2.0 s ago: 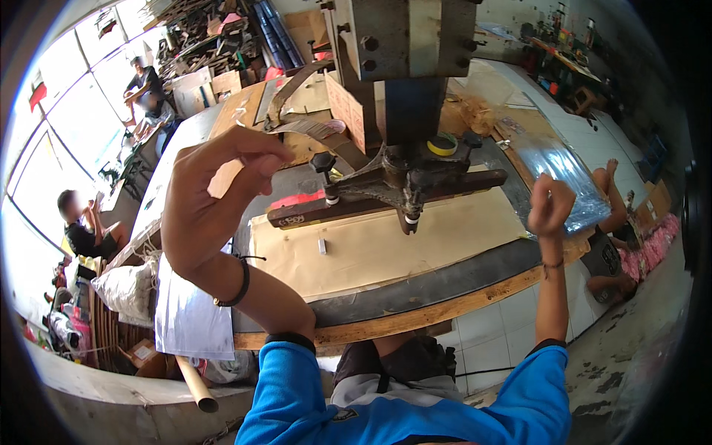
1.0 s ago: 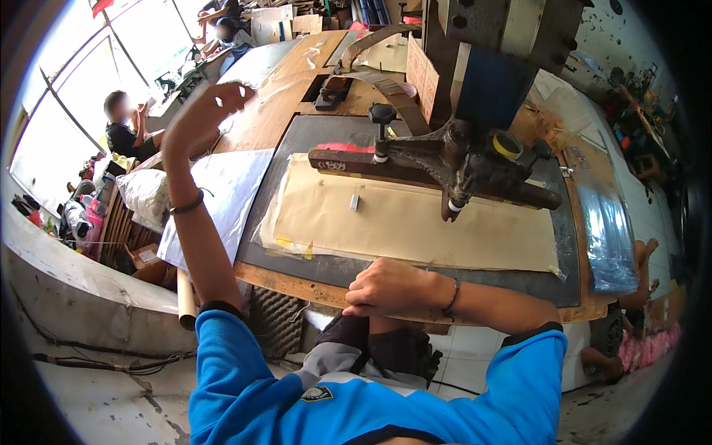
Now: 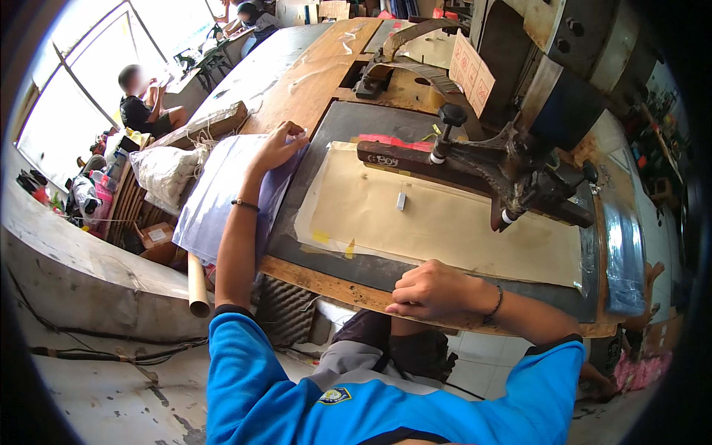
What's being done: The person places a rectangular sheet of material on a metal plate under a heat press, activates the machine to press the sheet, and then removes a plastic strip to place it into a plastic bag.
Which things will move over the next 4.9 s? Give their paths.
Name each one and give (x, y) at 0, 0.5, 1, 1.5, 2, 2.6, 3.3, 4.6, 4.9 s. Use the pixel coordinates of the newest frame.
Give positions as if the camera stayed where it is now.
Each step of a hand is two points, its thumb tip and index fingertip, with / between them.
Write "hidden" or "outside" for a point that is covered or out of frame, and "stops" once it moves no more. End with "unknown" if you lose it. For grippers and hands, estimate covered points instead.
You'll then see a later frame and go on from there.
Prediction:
left hand: (306, 140)/(301, 132) (305, 141)/(299, 133) (307, 144)/(298, 133) (305, 136)/(293, 135) (306, 139)/(295, 133) (306, 141)/(297, 133) (306, 136)/(302, 129) (320, 141)/(317, 140) (338, 146)/(333, 132)
right hand: (390, 313)/(410, 304) (391, 312)/(413, 303) (392, 313)/(409, 303) (391, 312)/(412, 303) (391, 312)/(410, 303) (390, 311)/(412, 302) (387, 292)/(408, 285) (421, 285)/(436, 283) (431, 292)/(443, 290)

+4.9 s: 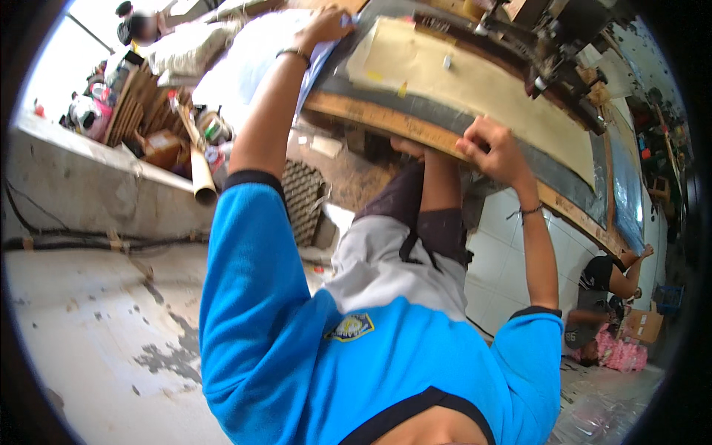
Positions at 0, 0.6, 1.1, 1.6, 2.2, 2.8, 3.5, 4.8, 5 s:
left hand: (356, 27)/(350, 17) (333, 22)/(330, 14) (328, 19)/(325, 12) (329, 24)/(320, 14) (323, 22)/(329, 13) (328, 19)/(326, 16) (331, 26)/(330, 17) outside outside/(300, 1)
right hand: (461, 143)/(472, 143) (445, 148)/(453, 145) (408, 156)/(421, 144) (397, 147)/(412, 142) (398, 147)/(413, 141) (397, 149)/(414, 142) (398, 147)/(414, 141) (398, 146)/(413, 140) (399, 139)/(412, 135)

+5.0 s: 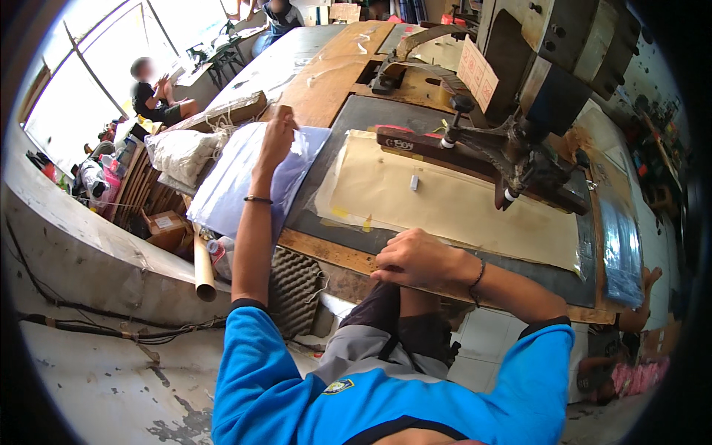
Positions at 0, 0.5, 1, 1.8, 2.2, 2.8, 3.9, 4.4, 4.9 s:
clear plastic sheet: (251, 178) (254, 177) (167, 182) (348, 201) (497, 268) (476, 274) (452, 258) (454, 253) (448, 256)
left hand: (289, 114)/(294, 115) (304, 117)/(307, 121) (116, 183)/(125, 179) (427, 222)/(431, 199) (480, 268)/(515, 229) (445, 248)/(450, 206) (440, 209)/(443, 175) (438, 211)/(436, 172) (433, 204)/(425, 164)
right hand: (375, 275)/(389, 267) (315, 160)/(324, 131) (308, 165)/(320, 147) (406, 249)/(408, 194) (581, 245)/(576, 212) (530, 252)/(534, 219) (503, 235)/(509, 202) (505, 232)/(511, 201) (507, 225)/(510, 197)

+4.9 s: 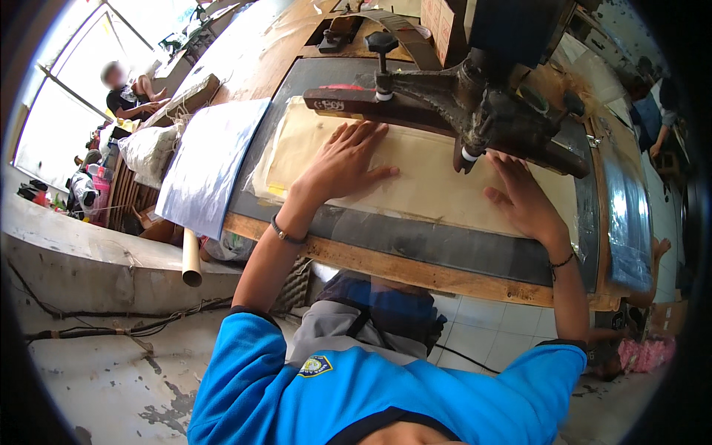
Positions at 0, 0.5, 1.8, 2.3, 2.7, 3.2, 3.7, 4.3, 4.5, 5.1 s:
clear plastic sheet: (417, 228) (422, 222) (419, 209) (412, 211) stops
left hand: (392, 169)/(382, 124) (375, 157)/(364, 121) (380, 137)/(369, 106) (364, 155)/(350, 115) (365, 161)/(351, 119) (349, 152)/(355, 133) (358, 149)/(363, 143) (362, 153)/(358, 145) (369, 161)/(365, 140) (373, 168)/(369, 140)
right hand: (487, 191)/(492, 157) (496, 186)/(498, 154) (499, 177)/(503, 144) (507, 190)/(507, 160) (508, 194)/(508, 163) (513, 192)/(511, 167) (516, 198)/(514, 170) (514, 198)/(511, 170) (511, 197)/(508, 170) (504, 198)/(504, 170)

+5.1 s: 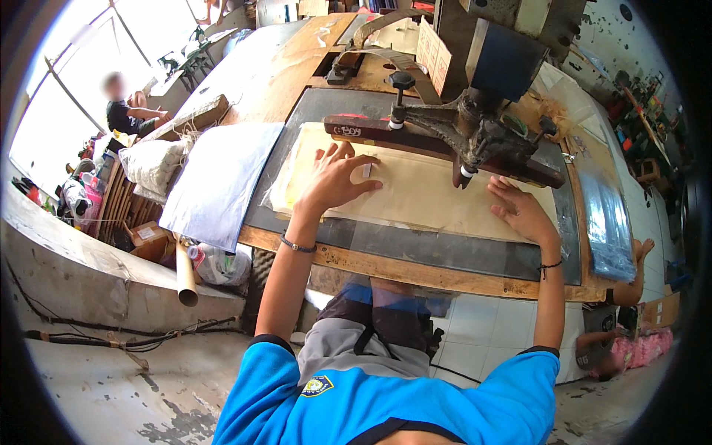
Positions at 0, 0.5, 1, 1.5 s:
left hand: (379, 188)/(374, 163) (376, 182)/(372, 158) (370, 219)/(364, 189) (367, 209)/(362, 192)

